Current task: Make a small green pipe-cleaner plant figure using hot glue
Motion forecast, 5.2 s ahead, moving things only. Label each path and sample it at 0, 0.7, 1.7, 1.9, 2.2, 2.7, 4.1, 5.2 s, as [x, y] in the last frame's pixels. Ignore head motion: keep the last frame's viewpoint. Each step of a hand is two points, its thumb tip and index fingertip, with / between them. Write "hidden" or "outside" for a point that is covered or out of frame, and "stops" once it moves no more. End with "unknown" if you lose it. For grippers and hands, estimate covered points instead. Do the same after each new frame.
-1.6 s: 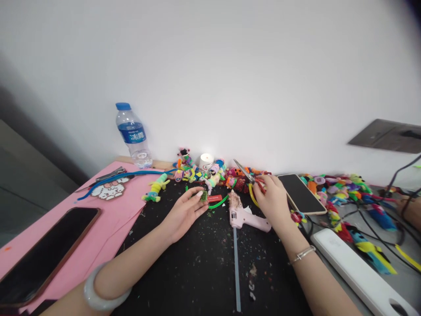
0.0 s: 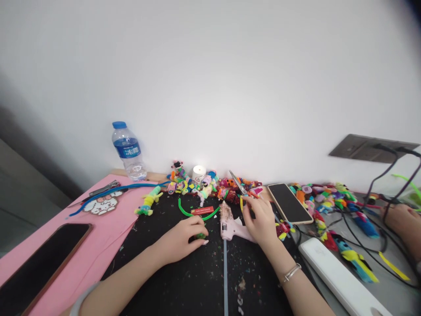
long green pipe cleaner: [197, 219] [196, 221] [208, 205] [222, 220] [252, 256] [241, 263] [229, 231] [231, 227]
left hand: [206, 240]/[210, 241] [197, 220]/[204, 210] [179, 196]/[177, 193] [202, 229]/[198, 223] [207, 251]/[204, 241] [209, 234]/[202, 242] [208, 247]/[214, 247] [212, 247]/[213, 244]
right hand: [246, 206]/[241, 199] [250, 204]/[245, 198] [226, 228]/[221, 220] [210, 239]/[213, 240] [204, 251]/[213, 269] [209, 248]/[215, 260] [218, 234]/[225, 252] [221, 228]/[226, 244]

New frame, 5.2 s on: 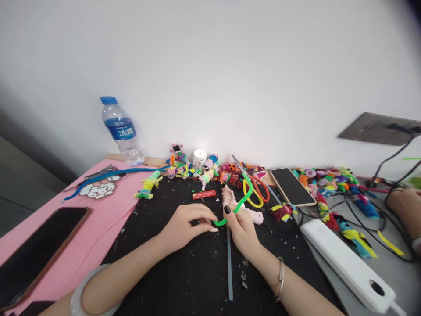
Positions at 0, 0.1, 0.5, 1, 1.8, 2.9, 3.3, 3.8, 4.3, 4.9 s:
scissors with yellow and red handles: [249, 180] [249, 180] [249, 180] [249, 180] [249, 180] [249, 180] [253, 182] [234, 202] [229, 206] [228, 208]
long green pipe cleaner: [239, 206] [240, 204] [241, 204] [237, 205] [246, 204] [225, 224] [222, 218] [219, 224] [216, 228] [216, 227]
left hand: [216, 228]/[217, 225] [216, 225]/[214, 218] [212, 213]/[210, 218] [213, 213]/[209, 222] [213, 219]/[212, 216] [205, 203]/[202, 201] [201, 197]/[199, 197] [199, 196]/[198, 197] stops
right hand: [225, 209]/[230, 225] [225, 208]/[226, 222] [219, 212]/[221, 223] [218, 213]/[222, 228] [222, 210]/[223, 222] [255, 193]/[258, 191] [253, 191]/[255, 189] [232, 211]/[237, 202] [226, 214]/[236, 209] [225, 215]/[237, 214]

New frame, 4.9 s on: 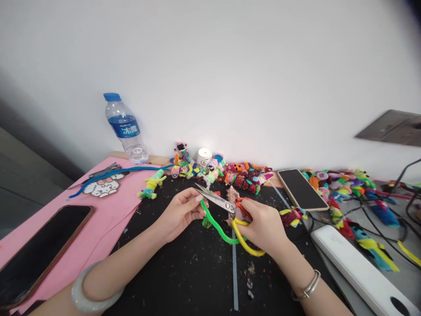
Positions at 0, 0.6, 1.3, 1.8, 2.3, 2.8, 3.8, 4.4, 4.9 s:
scissors with yellow and red handles: [234, 212] [233, 211] [234, 210] [234, 211] [234, 210] [234, 210] [233, 210] [253, 190] [261, 181]
long green pipe cleaner: [221, 232] [219, 230] [219, 230] [219, 229] [219, 228] [218, 228] [218, 230] [221, 234] [226, 246]
right hand: [230, 219]/[244, 217] [230, 219]/[243, 216] [230, 219]/[243, 217] [230, 220]/[243, 217] [230, 220]/[242, 216] [232, 219]/[241, 214] [237, 217]/[243, 217] [254, 198]/[259, 194] [273, 192]/[270, 178]

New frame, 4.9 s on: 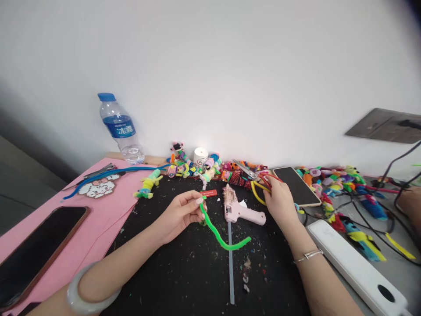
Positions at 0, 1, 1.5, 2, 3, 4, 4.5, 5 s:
long green pipe cleaner: [222, 242] [231, 204] [254, 258] [244, 271] [239, 260] [204, 267] [205, 262] [206, 257]
left hand: [203, 201]/[203, 201] [199, 195]/[198, 191] [214, 218]/[214, 223] [208, 217]/[199, 229] [205, 212]/[204, 216] [215, 226]/[203, 235] [218, 225]/[206, 234] [221, 224]/[214, 235]
right hand: [268, 190]/[265, 176] [230, 225]/[225, 218] [219, 225]/[221, 237] [213, 228]/[217, 241] [216, 230]/[215, 237] [221, 221]/[219, 224] [220, 220]/[218, 225] [228, 214]/[227, 225]

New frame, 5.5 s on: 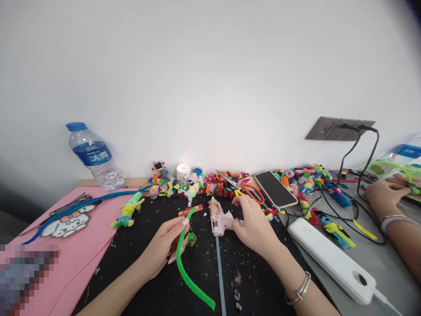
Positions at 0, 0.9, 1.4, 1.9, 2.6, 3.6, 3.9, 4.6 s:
long green pipe cleaner: [182, 269] [182, 262] [186, 269] [186, 270] [184, 272] [173, 275] [170, 275] [175, 278]
pink hot glue gun: [222, 221] [233, 215] [227, 224] [227, 223] [226, 223] [223, 218] [221, 221] [218, 221]
left hand: [190, 219]/[184, 235] [186, 216]/[184, 230] [190, 219]/[189, 236] [191, 219]/[188, 236] [192, 221]/[189, 239] [187, 219]/[182, 237] [187, 220]/[181, 238] [201, 244]/[193, 262]
right hand: [241, 217]/[233, 206] [228, 223]/[226, 220] [222, 232]/[225, 234] [222, 230]/[224, 233] [222, 230]/[224, 233] [231, 224]/[225, 209] [233, 229]/[223, 212] [217, 233]/[211, 241]

